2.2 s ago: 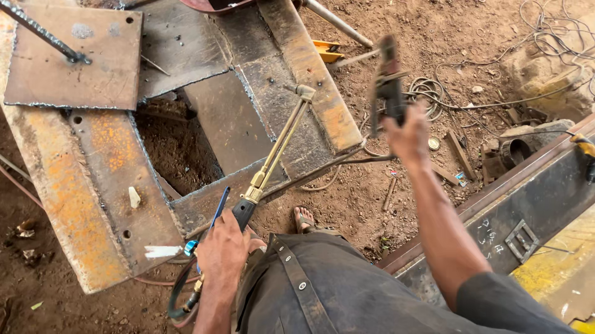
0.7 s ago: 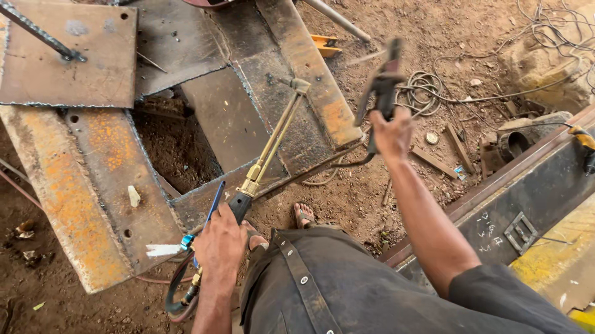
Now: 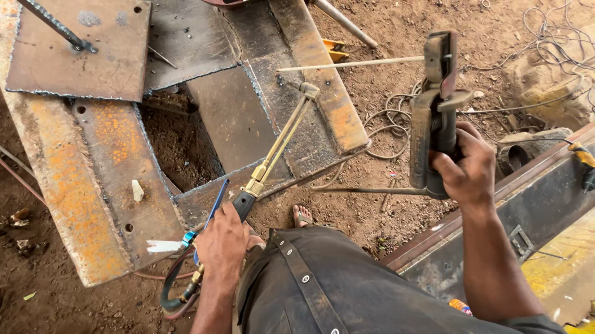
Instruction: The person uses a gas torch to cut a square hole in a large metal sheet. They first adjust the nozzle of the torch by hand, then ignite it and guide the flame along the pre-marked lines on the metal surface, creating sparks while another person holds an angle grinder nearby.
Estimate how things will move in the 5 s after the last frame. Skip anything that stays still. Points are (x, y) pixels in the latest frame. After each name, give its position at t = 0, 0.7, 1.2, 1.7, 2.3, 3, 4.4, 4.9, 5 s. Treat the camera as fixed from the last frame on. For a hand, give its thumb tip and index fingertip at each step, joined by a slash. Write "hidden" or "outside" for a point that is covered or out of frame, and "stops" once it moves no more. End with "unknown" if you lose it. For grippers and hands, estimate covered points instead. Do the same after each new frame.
brass gas cutting torch: (257, 179) (258, 179) (257, 180) (257, 180) (256, 180) (257, 184) (267, 189) (260, 183) (264, 177)
welding electrode holder with rod: (440, 113) (442, 109) (379, 158) (401, 139) (415, 134) (386, 171) (425, 160) (423, 153) (422, 146)
left hand: (243, 222)/(227, 215) (243, 221)/(228, 215) (244, 226)/(224, 212) (244, 223)/(226, 217) (243, 223)/(225, 215) (238, 227)/(226, 203) (256, 203)/(236, 182) (252, 221)/(233, 201) (249, 223)/(230, 206)
right hand: (435, 153)/(435, 145) (440, 125)/(425, 128) (380, 172)/(393, 148) (405, 166)/(415, 152) (412, 168)/(417, 161) (383, 196)/(395, 176) (410, 193)/(417, 179) (413, 188)/(419, 164) (411, 182)/(414, 166)

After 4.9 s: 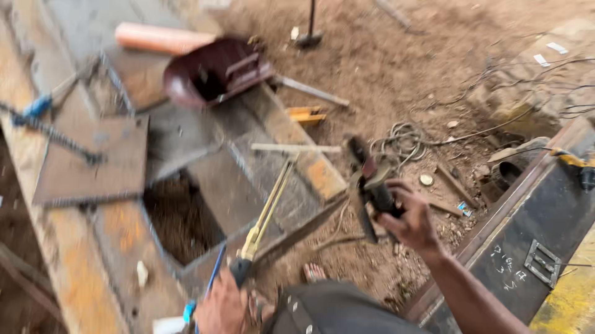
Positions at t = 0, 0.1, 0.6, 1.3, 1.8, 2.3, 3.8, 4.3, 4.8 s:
brass gas cutting torch: (248, 247) (252, 240) (246, 242) (245, 241) (243, 242) (243, 236) (250, 217) (249, 236) (252, 242)
welding electrode holder with rod: (374, 186) (372, 180) (364, 179) (396, 157) (353, 153) (326, 161) (322, 167) (322, 167) (374, 138)
left hand: (246, 286)/(226, 270) (244, 288)/(224, 276) (235, 289)/(221, 284) (235, 290)/(220, 279) (236, 292)/(218, 283) (237, 284)/(220, 276) (245, 262)/(222, 253) (247, 275)/(233, 267) (248, 282)/(234, 275)
right hand: (380, 218)/(380, 195) (376, 213)/(377, 198) (370, 211)/(377, 199) (387, 194)/(397, 198) (347, 178)/(359, 176) (322, 182)/(340, 182) (250, 225)/(244, 238) (319, 184)/(346, 169) (378, 166)/(384, 159)

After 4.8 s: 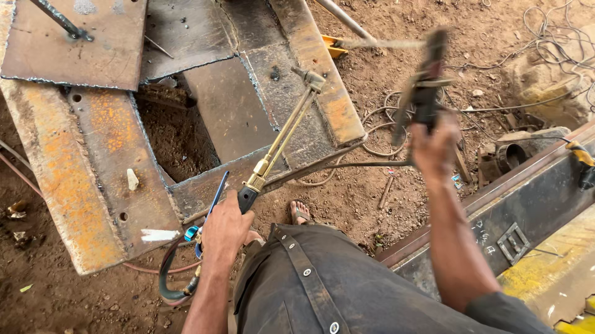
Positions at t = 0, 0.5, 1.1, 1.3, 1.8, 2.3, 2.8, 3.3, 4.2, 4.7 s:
brass gas cutting torch: (258, 174) (259, 174) (258, 174) (258, 174) (259, 175) (255, 175) (257, 165) (259, 160) (267, 157) (267, 157)
welding electrode holder with rod: (426, 93) (445, 105) (421, 103) (417, 104) (474, 95) (363, 103) (353, 113) stops
left hand: (247, 212)/(233, 202) (247, 213)/(234, 203) (248, 213)/(235, 203) (248, 213)/(235, 202) (250, 213)/(235, 201) (245, 213)/(232, 200) (250, 203)/(236, 194) (245, 204)/(234, 192) (223, 216)/(235, 228) (214, 213)/(228, 230)
right hand: (416, 126)/(424, 121) (440, 145)/(443, 137) (422, 141)/(426, 138) (413, 145)/(420, 144) (451, 119)/(447, 116) (358, 127)/(371, 124) (328, 145)/(332, 140) (257, 167)/(251, 187) (261, 165)/(254, 187) (261, 168)/(259, 190)

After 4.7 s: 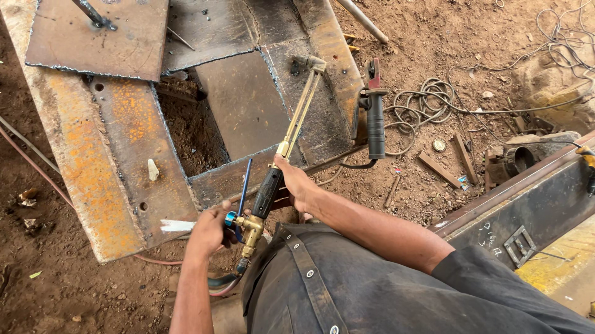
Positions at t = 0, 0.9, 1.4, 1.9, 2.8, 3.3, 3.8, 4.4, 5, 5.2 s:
brass gas cutting torch: (284, 148) (281, 149) (272, 154) (266, 167) (262, 164) (260, 164) (254, 171) (251, 164) (260, 140) (263, 142)
welding electrode holder with rod: (375, 108) (375, 108) (375, 108) (371, 101) (441, 94) (476, 84) (372, 96) (365, 108) stops
left hand: (230, 201)/(242, 219) (232, 202)/(230, 218) (242, 193)/(233, 183) (248, 210)/(232, 193) (241, 203)/(230, 192) (243, 205)/(229, 192) (247, 217)/(226, 204) (248, 209)/(227, 198) (258, 182)/(246, 172) (259, 185)/(245, 177)
right hand: (277, 158)/(275, 181) (275, 156)/(271, 178) (259, 164)/(250, 189) (363, 127)/(380, 127) (445, 134)/(446, 132) (448, 118)/(452, 122) (363, 116)/(379, 119) (354, 131)/(368, 120) (274, 145)/(242, 161) (276, 145)/(244, 159)

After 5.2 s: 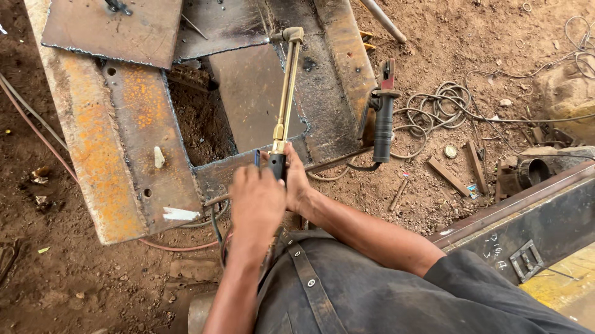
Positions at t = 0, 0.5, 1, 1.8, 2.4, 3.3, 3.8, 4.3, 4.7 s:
left hand: (272, 181)/(259, 171) (247, 207)/(253, 206) (248, 207)/(254, 210) (257, 215)/(265, 221) (302, 248)/(294, 256) stops
right hand: (291, 142)/(258, 153) (293, 142)/(262, 155) (294, 143)/(263, 156) (296, 145)/(273, 171) (299, 139)/(274, 167) (298, 136)/(273, 165) stops

